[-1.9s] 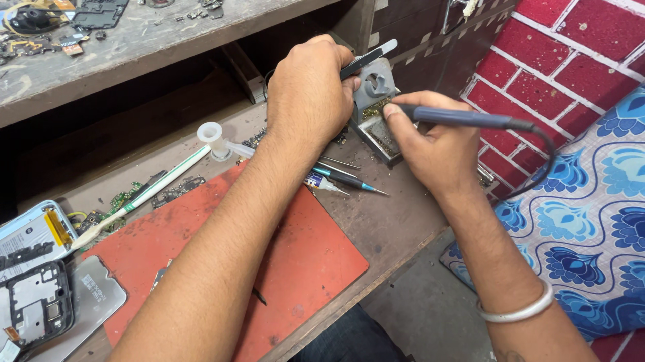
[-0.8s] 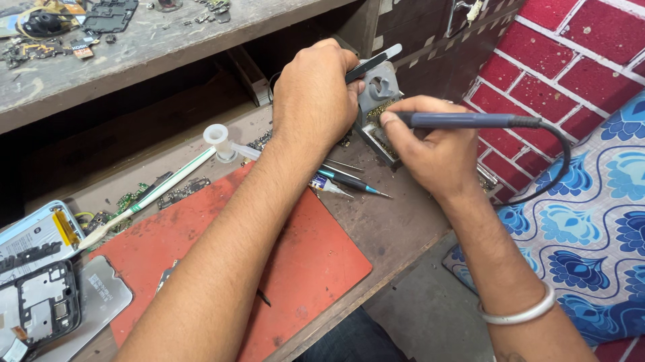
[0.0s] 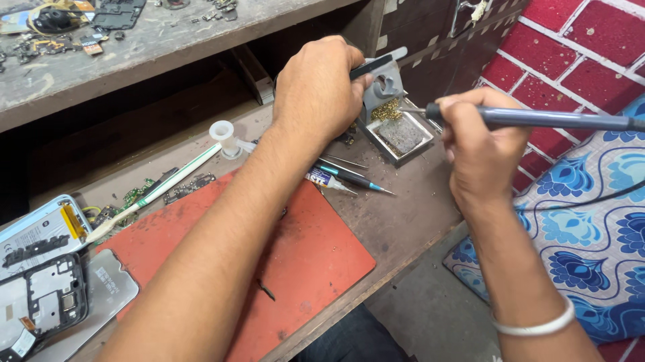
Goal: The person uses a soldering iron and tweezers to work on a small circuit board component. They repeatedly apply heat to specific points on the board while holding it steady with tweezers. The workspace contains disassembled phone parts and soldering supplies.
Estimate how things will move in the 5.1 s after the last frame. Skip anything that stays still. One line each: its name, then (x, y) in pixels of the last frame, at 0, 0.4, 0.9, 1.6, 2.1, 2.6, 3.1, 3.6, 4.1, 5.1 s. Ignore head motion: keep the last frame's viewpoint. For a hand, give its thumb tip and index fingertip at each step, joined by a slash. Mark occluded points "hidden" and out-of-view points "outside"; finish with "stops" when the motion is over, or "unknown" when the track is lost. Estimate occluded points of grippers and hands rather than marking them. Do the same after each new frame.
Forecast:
blue-grey soldering iron: (519, 118) (442, 143) (390, 161) (367, 178) (365, 182) (364, 184) (364, 186) (366, 184) (365, 185) (357, 192)
black tweezers with silver ends: (366, 68) (240, 92) (177, 176) (194, 186) stops
left hand: (369, 78)/(360, 70) (236, 109)/(258, 110) (196, 190)/(192, 160) (225, 205)/(210, 200) stops
right hand: (452, 104)/(442, 107) (409, 136)/(396, 147) (334, 171)/(326, 170) (297, 210)/(296, 200) (294, 214)/(294, 205) (293, 215)/(292, 205) (294, 217)/(292, 204) (295, 216)/(293, 204) (295, 217)/(293, 205) (288, 225)/(283, 208)

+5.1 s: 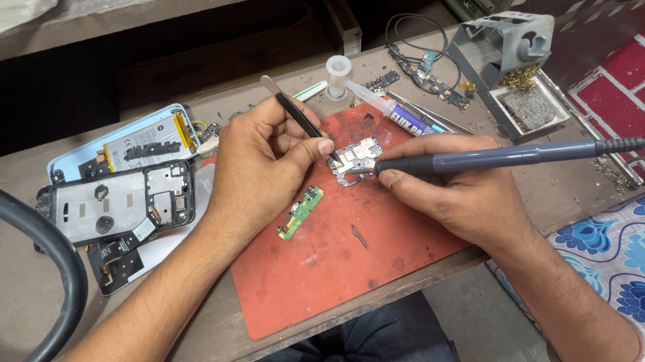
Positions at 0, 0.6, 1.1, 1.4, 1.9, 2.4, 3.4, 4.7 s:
blue-grey soldering iron: (484, 159) (484, 158) (481, 158) (482, 158) (481, 159) (481, 158) (486, 156) (494, 151)

